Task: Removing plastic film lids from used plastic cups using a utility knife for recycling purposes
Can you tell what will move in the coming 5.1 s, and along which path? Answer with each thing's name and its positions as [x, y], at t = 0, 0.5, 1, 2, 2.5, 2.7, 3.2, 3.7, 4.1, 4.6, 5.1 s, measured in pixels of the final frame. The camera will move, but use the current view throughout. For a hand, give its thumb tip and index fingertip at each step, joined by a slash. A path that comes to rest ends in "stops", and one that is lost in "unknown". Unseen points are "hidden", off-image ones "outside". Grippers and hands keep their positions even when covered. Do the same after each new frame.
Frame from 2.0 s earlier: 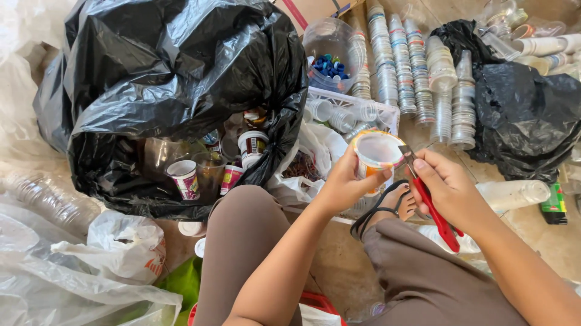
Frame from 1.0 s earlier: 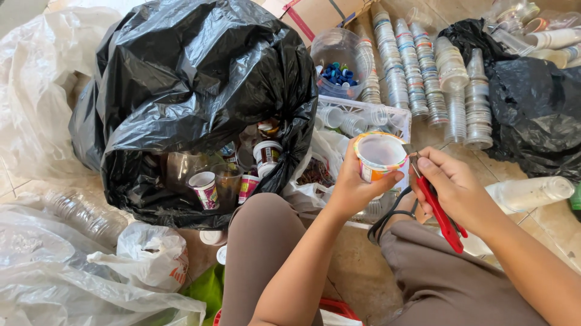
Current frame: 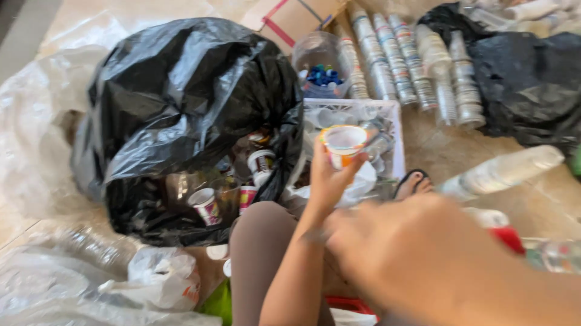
orange and white plastic cup: [345, 147] [332, 152] [326, 156] [332, 157] [332, 155] [335, 155] [337, 155] [333, 152] [350, 164] [340, 153] [295, 149]
red utility knife: [486, 237] [429, 200] [395, 178] [395, 185] [394, 186] [395, 186] [395, 185] [396, 186] [396, 177] [389, 155] [391, 167]
left hand: [363, 157]/[342, 133] [357, 161]/[332, 142] [356, 165]/[326, 141] [352, 170]/[328, 136] [352, 167]/[329, 137] [356, 162]/[333, 141] [358, 161]/[337, 142] [355, 158]/[332, 141] [367, 181]/[354, 148] [358, 159]/[338, 142] [315, 144]/[291, 139]
right hand: [349, 251]/[350, 239] [373, 275]/[380, 273] [373, 127]/[371, 151] [371, 154]/[374, 171] [373, 154]/[375, 171] [373, 151]/[373, 167] [375, 150]/[377, 167] [375, 152]/[373, 166] [373, 166]/[368, 165] [370, 153]/[372, 135] [359, 153]/[360, 153]

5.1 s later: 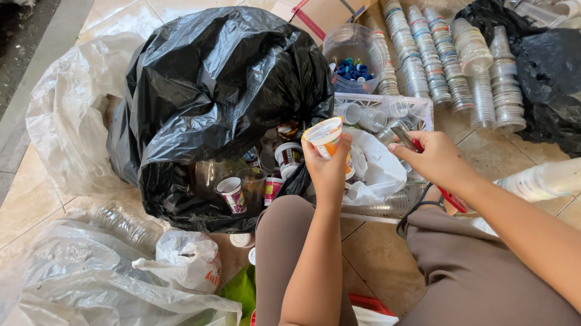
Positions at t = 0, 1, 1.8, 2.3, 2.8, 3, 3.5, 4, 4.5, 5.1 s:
orange and white plastic cup: [328, 141] [387, 160] [384, 152] [391, 156] [397, 154] [397, 154] [395, 150] stops
red utility knife: [430, 168] [435, 161] [423, 155] [428, 154] [436, 158] [435, 158] [433, 152] stops
left hand: [350, 138]/[324, 130] [410, 179]/[374, 138] [407, 163]/[360, 132] [400, 172]/[371, 126] [406, 163]/[381, 123] [409, 163]/[380, 123] [413, 163]/[375, 125] [401, 160]/[378, 123] [400, 160]/[379, 125] [405, 163]/[376, 122]
right hand: [395, 150]/[397, 151] [434, 126]/[426, 159] [425, 124]/[418, 150] [430, 124]/[426, 163] [438, 119]/[427, 156] [436, 119]/[428, 157] [437, 119]/[431, 158] [436, 121]/[433, 159] stops

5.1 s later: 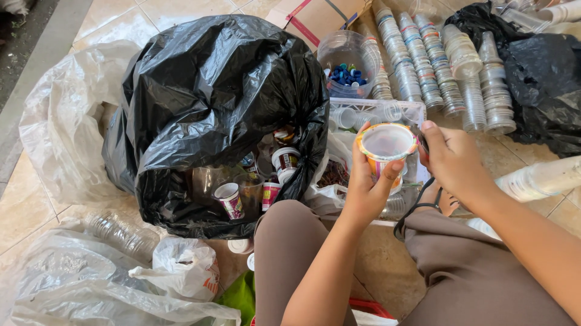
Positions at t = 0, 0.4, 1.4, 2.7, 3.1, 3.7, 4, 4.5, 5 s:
orange and white plastic cup: [388, 153] [389, 155] [387, 150] [383, 150] [372, 151] [380, 157] [382, 159] stops
red utility knife: [426, 152] [425, 150] [441, 159] [416, 149] [439, 168] [425, 163] stops
left hand: [401, 163]/[371, 124] [397, 163]/[377, 129] [400, 170]/[362, 127] [400, 160]/[361, 128] [396, 164]/[364, 129] [401, 174]/[379, 132] [403, 172]/[390, 137] [399, 169]/[392, 144] [403, 169]/[395, 143]
right hand: [429, 124]/[427, 163] [428, 125]/[428, 162] [445, 112]/[431, 155] [418, 118]/[416, 162] [435, 127]/[426, 132] [415, 134]/[405, 135] [415, 135]/[404, 133] stops

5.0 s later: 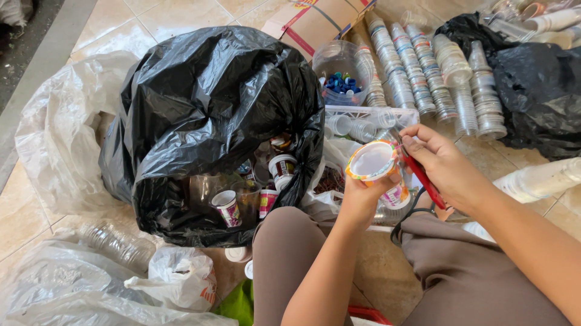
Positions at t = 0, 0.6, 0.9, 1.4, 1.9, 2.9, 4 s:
orange and white plastic cup: [378, 169] [372, 163] [380, 165] [343, 158] [336, 155] [385, 175] [345, 156]
red utility knife: [418, 170] [427, 176] [428, 155] [427, 175] [433, 186] [429, 171] [433, 186]
left hand: [394, 179]/[386, 153] [403, 180]/[375, 148] [401, 180]/[377, 146] [369, 157]/[339, 144] [365, 155]/[332, 140] [394, 193]/[387, 149] [350, 153]/[350, 149]
right hand: [407, 142]/[397, 141] [397, 156]/[400, 159] [403, 155]/[404, 154] [394, 160]/[399, 166] [395, 170]/[391, 167] [395, 159]/[392, 152] [412, 145]/[399, 143]

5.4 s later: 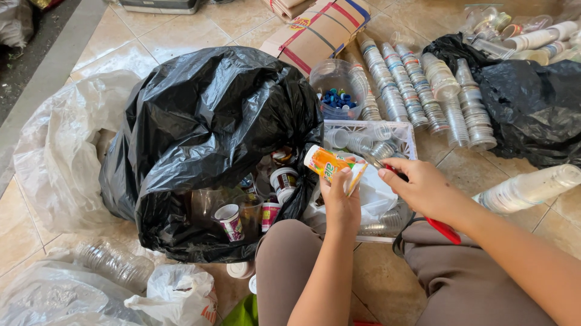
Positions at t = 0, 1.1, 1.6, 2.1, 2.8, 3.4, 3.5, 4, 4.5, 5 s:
left hand: [349, 166]/[331, 157] [348, 166]/[332, 159] [345, 167]/[330, 161] [345, 164]/[324, 158] [337, 163]/[322, 153] [337, 165]/[323, 154] [337, 164]/[323, 155] [344, 165]/[330, 156] [343, 162]/[324, 154] [336, 161]/[324, 154]

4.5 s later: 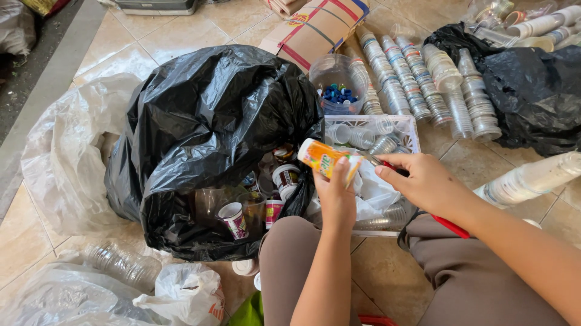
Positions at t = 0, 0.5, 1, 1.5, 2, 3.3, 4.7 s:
red utility knife: [412, 188] [413, 188] [411, 190] [411, 188] [417, 185] [411, 183] [404, 177]
left hand: [343, 157]/[324, 150] [336, 157]/[323, 150] [344, 157]/[328, 150] [343, 154]/[325, 147] [334, 153]/[316, 149] [340, 157]/[315, 154] [341, 156]/[315, 162]

